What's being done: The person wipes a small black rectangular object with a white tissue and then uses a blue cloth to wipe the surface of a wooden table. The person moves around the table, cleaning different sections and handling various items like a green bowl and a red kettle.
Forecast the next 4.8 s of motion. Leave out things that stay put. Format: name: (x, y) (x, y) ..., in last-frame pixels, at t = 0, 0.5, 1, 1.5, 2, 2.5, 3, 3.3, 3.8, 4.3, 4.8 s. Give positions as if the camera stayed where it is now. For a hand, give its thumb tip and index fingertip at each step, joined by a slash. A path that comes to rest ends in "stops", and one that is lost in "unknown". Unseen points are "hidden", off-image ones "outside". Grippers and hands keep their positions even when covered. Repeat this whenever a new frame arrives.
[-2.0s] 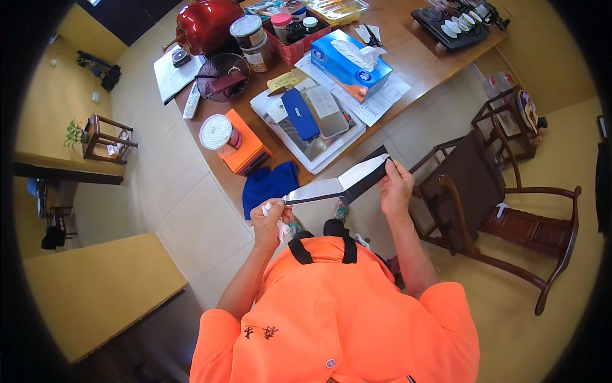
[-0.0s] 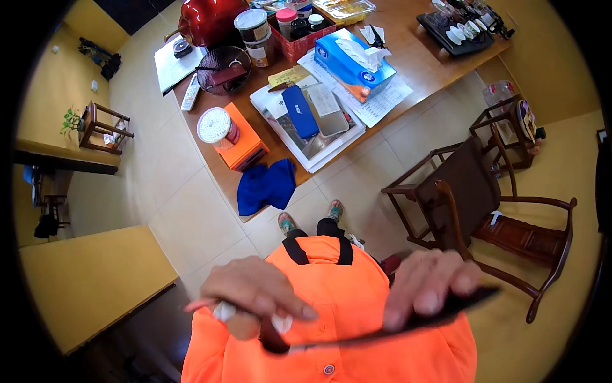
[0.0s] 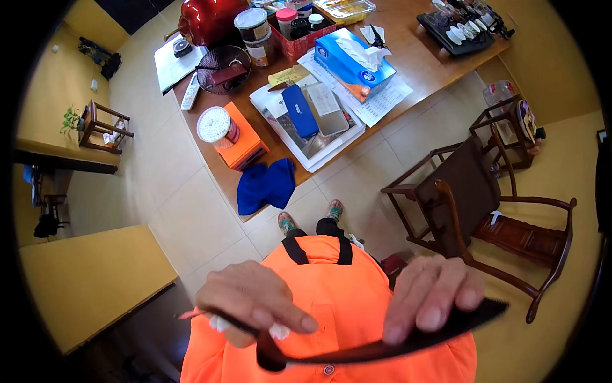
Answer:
black torn wipe packet: (359, 353) (347, 353) (325, 202) (320, 227) outside (323, 286) (319, 213) (319, 223) (320, 225) (320, 215) (321, 221)
crumpled white tissue: (222, 323) (222, 313) (276, 243) (256, 255) (246, 273) (232, 297) (274, 244) (275, 243) (276, 241) (277, 239) (283, 241)
left hand: (252, 330)/(262, 321) (245, 310)/(247, 310) (275, 213)/(284, 204) (295, 254)/(284, 238) outside (280, 319)/(275, 288) (294, 217)/(290, 202) (288, 238)/(292, 231) (290, 241)/(292, 230) (291, 209)/(296, 214) (294, 212)/(297, 217)
right hand: (465, 308)/(471, 297) (452, 295)/(442, 287) (373, 179)/(367, 166) (385, 199)/(373, 189) (458, 341)/(457, 343) (412, 249)/(405, 231) (362, 216)/(361, 195) (358, 227)/(362, 220) (359, 225)/(364, 221) (360, 219)/(357, 208) (360, 224)/(357, 214)

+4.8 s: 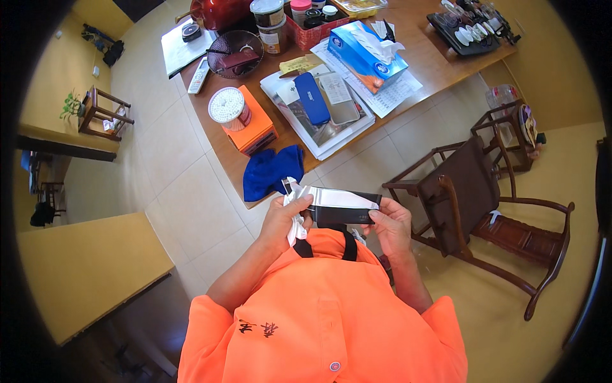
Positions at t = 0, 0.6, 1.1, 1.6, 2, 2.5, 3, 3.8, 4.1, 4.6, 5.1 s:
black torn wipe packet: (335, 206) (329, 208) (319, 213) (324, 207) (327, 204) (327, 198) (336, 202) (327, 205) stops
left hand: (309, 195)/(312, 201) (311, 201)/(310, 204) (313, 203)/(312, 206) (311, 191)/(309, 199) (312, 186)/(313, 185) (311, 188)/(310, 174) (309, 185)/(315, 182) (308, 186)/(317, 185) (307, 187)/(316, 183) (308, 187)/(317, 183) (316, 188)/(320, 188)
right hand: (373, 212)/(370, 202) (372, 203)/(374, 197) (334, 207)/(332, 202) (346, 194)/(346, 191) (345, 192)/(348, 189) (344, 189)/(348, 185) (341, 196)/(348, 184) (340, 199)/(341, 191) (338, 193)/(338, 187) (335, 191)/(336, 185) (334, 190)/(336, 186)

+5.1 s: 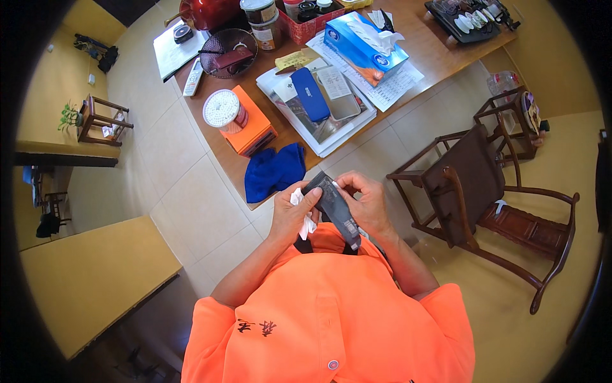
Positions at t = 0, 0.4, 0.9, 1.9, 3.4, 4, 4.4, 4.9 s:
crumpled white tissue: (306, 220) (306, 219) (304, 215) (311, 217) (294, 218) (297, 224) (278, 211) (298, 215)
left hand: (318, 190)/(322, 188) (318, 187)/(322, 190) (310, 181)/(319, 187) (318, 181)/(325, 195) (292, 183)/(302, 186) (310, 208)/(311, 199) (311, 213)/(311, 220) (307, 185)/(314, 189)
right hand: (336, 190)/(339, 186) (335, 187)/(338, 183) (339, 185)/(339, 184) (342, 188)/(342, 187) (357, 206)/(352, 186) (357, 213)/(357, 210) (365, 211)/(361, 207) (355, 203)/(350, 194)

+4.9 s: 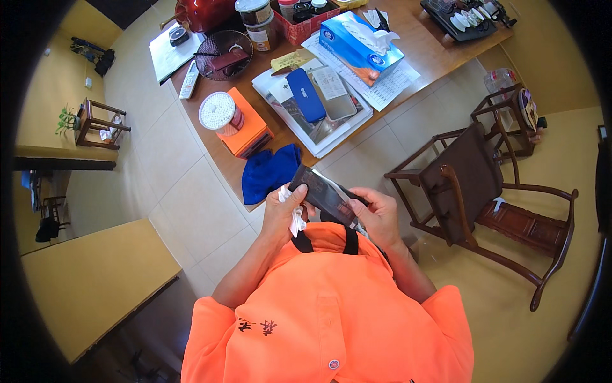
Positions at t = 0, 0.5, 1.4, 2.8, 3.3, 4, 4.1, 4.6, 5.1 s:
black torn wipe packet: (325, 195) (333, 206) (329, 211) (318, 200) (324, 203) (322, 205) (322, 205) (326, 205) (329, 207)
left hand: (304, 185)/(310, 190) (314, 190)/(320, 201) (304, 188)/(315, 201) (304, 184)/(309, 186) (308, 186)/(315, 191) (307, 185)/(316, 194) (306, 184)/(315, 195) (307, 185)/(316, 198) (307, 186)/(320, 197)
right hand: (352, 203)/(347, 194) (346, 199)/(339, 197) (328, 207)/(325, 202) (332, 192)/(324, 189) (335, 191)/(333, 178) (335, 189)/(338, 184) (335, 189)/(337, 184) (340, 187)/(341, 184) (342, 186)/(341, 184)

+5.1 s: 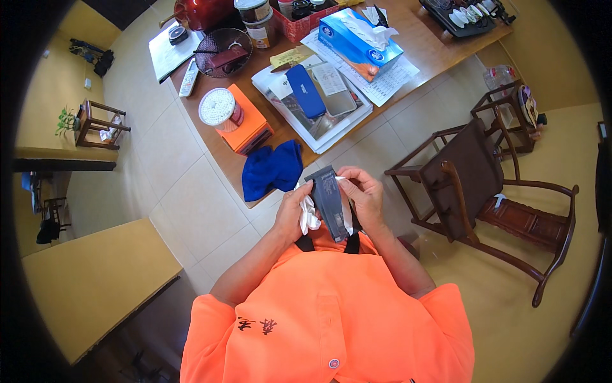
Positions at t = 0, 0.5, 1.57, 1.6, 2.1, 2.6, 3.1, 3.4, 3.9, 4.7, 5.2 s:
black torn wipe packet: (330, 202) (328, 372) (336, 218) (337, 216) (340, 191) (331, 204) (335, 190) (338, 192) (334, 199) (329, 198) (335, 198)
crumpled white tissue: (308, 214) (250, 351) (319, 276) (320, 275) (277, 212) (301, 218) (309, 222) (312, 226) (312, 227) (311, 224) (316, 222)
left hand: (308, 181)/(320, 192) (311, 370)/(330, 350) (322, 240)/(346, 239) (323, 240)/(348, 239) (301, 201)/(299, 185) (317, 203)/(319, 191) (318, 183)/(325, 201) (321, 188)/(327, 210) (324, 193)/(333, 191) (318, 190)/(331, 189) (331, 203)/(326, 176)
right hand: (343, 181)/(342, 179) (400, 369)/(394, 362) (367, 209)/(350, 207) (363, 209)/(348, 207) (359, 189)/(352, 182) (347, 189)/(343, 174) (360, 184)/(355, 177) (358, 185)/(356, 172) (353, 195)/(351, 183) (347, 190)/(344, 187) (348, 192)/(347, 186)

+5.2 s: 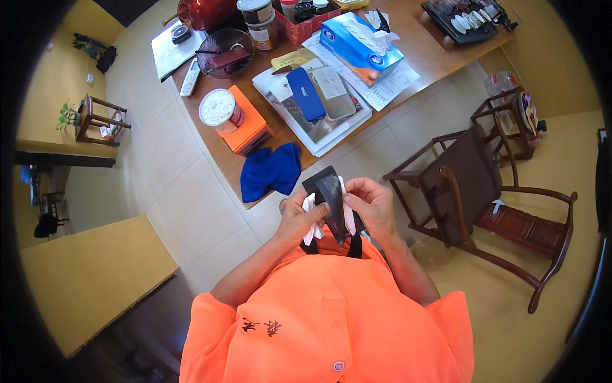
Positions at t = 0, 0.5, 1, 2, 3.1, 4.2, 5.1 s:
black torn wipe packet: (333, 201) (323, 191) (322, 190) (317, 186) (321, 187) (338, 202) (332, 200)
crumpled white tissue: (313, 225) (309, 216) (313, 221) (309, 219) (316, 219) (313, 218) (312, 211)
left hand: (328, 206)/(324, 179) (313, 177)/(318, 192) (316, 181)/(323, 193) (307, 179)/(318, 188) (319, 182)/(322, 187) (323, 189)/(331, 181) (329, 187)/(317, 165)
right hand: (345, 195)/(345, 189) (345, 200)/(344, 193) (342, 203)/(341, 196) (336, 200)/(334, 192) (338, 202)/(338, 193) (339, 190)/(340, 186) (350, 184)/(345, 176)

